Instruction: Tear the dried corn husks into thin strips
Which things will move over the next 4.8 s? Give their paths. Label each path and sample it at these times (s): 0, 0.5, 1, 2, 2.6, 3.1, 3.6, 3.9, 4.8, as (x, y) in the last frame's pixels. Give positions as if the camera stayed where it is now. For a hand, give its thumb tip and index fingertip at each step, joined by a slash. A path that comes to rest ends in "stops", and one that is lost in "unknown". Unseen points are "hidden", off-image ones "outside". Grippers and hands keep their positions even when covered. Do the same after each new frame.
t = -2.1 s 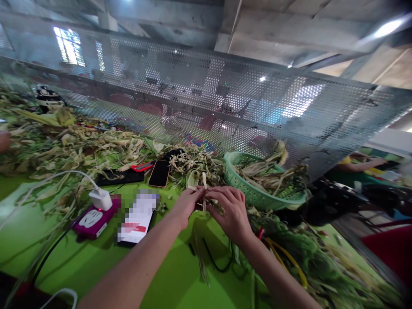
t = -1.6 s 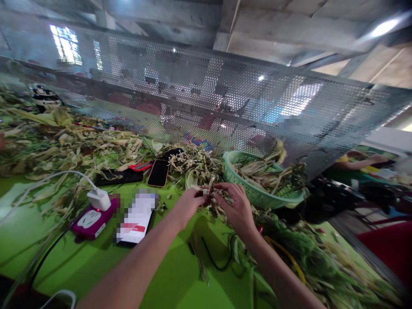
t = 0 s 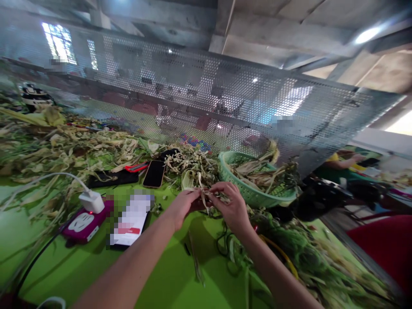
left hand: (206, 189)/(208, 194) (205, 189)/(205, 191) (208, 191)/(208, 195) (207, 197)/(210, 196) (213, 205)/(215, 211) (213, 199)/(216, 200) (205, 190)/(205, 192) (211, 193)/(210, 194) (205, 193)/(204, 195)
right hand: (211, 195)/(211, 192) (207, 197)/(205, 194) (210, 193)/(207, 193) (213, 190)/(209, 185) (208, 196)/(207, 195) (219, 186)/(217, 180) (203, 204)/(197, 201) (211, 194)/(209, 193) (212, 197)/(208, 189)

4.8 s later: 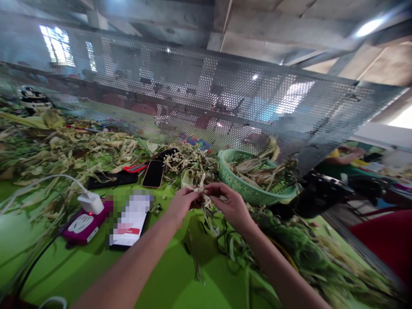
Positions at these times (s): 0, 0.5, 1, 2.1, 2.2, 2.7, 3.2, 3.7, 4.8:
left hand: (204, 192)/(203, 194) (210, 202)/(211, 204) (207, 194)/(207, 196) (204, 189)/(206, 196) (205, 190)/(207, 194) (203, 188)/(201, 189) (204, 190)/(203, 192) (204, 188)/(203, 193) (208, 193)/(204, 192)
right hand: (211, 196)/(206, 188) (209, 196)/(205, 196) (213, 192)/(210, 188) (214, 189)/(212, 187) (215, 188)/(213, 187) (205, 199)/(208, 191) (212, 190)/(212, 190) (213, 189)/(214, 189) (204, 196)/(206, 194)

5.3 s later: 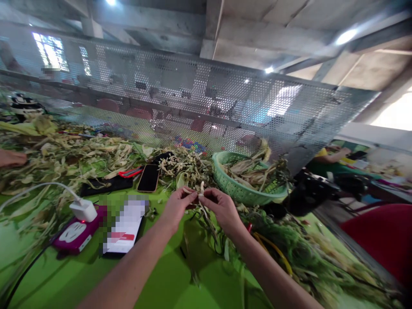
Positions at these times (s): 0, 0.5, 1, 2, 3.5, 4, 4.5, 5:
left hand: (200, 193)/(196, 195) (196, 191)/(199, 192) (200, 194)/(205, 196) (200, 192)/(203, 195) (201, 196)/(199, 208) (203, 193)/(206, 198) (202, 197)/(203, 197) (201, 193)/(200, 196)
right hand: (200, 197)/(201, 199) (203, 195)/(201, 193) (202, 195)/(200, 189) (203, 196)/(200, 196) (205, 193)/(208, 196) (206, 192)/(206, 193) (206, 191)/(204, 190) (206, 193)/(207, 193)

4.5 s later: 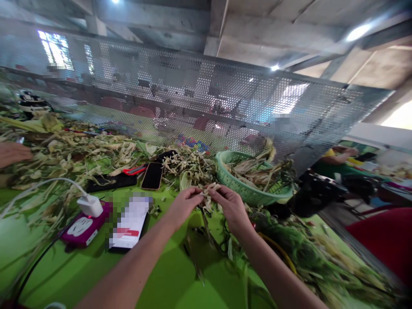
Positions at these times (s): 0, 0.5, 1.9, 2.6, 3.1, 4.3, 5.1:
left hand: (206, 196)/(206, 196) (205, 192)/(204, 194) (204, 190)/(202, 193) (203, 191)/(207, 187) (204, 191)/(207, 190) (204, 197)/(205, 199) (205, 199)/(207, 202)
right hand: (210, 190)/(207, 189) (210, 191)/(211, 192) (203, 198)/(205, 200) (205, 192)/(203, 195) (208, 192)/(206, 196) (207, 194)/(204, 192) (209, 191)/(215, 184)

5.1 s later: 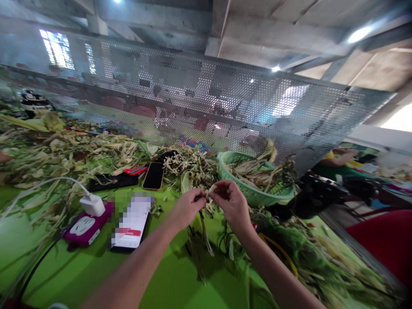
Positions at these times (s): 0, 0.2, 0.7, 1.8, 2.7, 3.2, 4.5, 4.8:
dried corn husk piece: (206, 202) (207, 202) (201, 194) (198, 196) (195, 195) (196, 195) (194, 192) (188, 196)
left hand: (207, 199)/(209, 203) (210, 199)/(211, 203) (204, 190)/(203, 191) (197, 188)/(195, 187) (197, 187)/(195, 188) (196, 186)/(192, 187) (196, 186)/(194, 188) (194, 182)/(189, 185)
right hand: (211, 191)/(217, 185) (211, 191)/(211, 189) (202, 198)/(205, 203) (196, 204)/(201, 209) (200, 199)/(201, 205) (195, 205)/(200, 211) (195, 204)/(199, 211) (216, 191)/(215, 193)

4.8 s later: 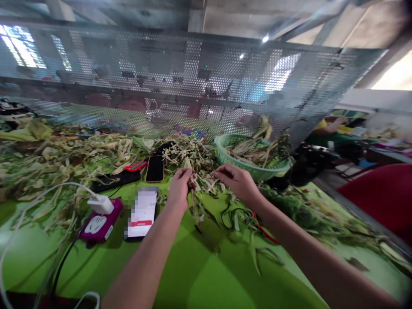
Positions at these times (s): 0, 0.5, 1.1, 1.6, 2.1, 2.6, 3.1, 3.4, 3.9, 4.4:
dried corn husk piece: (191, 182) (186, 178) (189, 187) (203, 199) (207, 201) (213, 213) (210, 211) (200, 218) (197, 221) (199, 216)
left hand: (194, 168)/(190, 172) (193, 168)/(189, 172) (197, 171)/(193, 176) (215, 186)/(211, 192) (220, 191)/(216, 197) (233, 206)/(228, 210) (229, 203)/(225, 207) (222, 205)/(220, 208) (221, 206)/(218, 210) (218, 202)/(218, 204)
right hand: (217, 173)/(216, 176) (221, 188)/(217, 187) (208, 200)/(203, 198) (210, 205)/(205, 201) (211, 205)/(208, 204) (213, 205)/(210, 205) (219, 192)/(214, 189) (241, 175)/(237, 172) (274, 182)/(268, 175) (295, 221)/(286, 199)

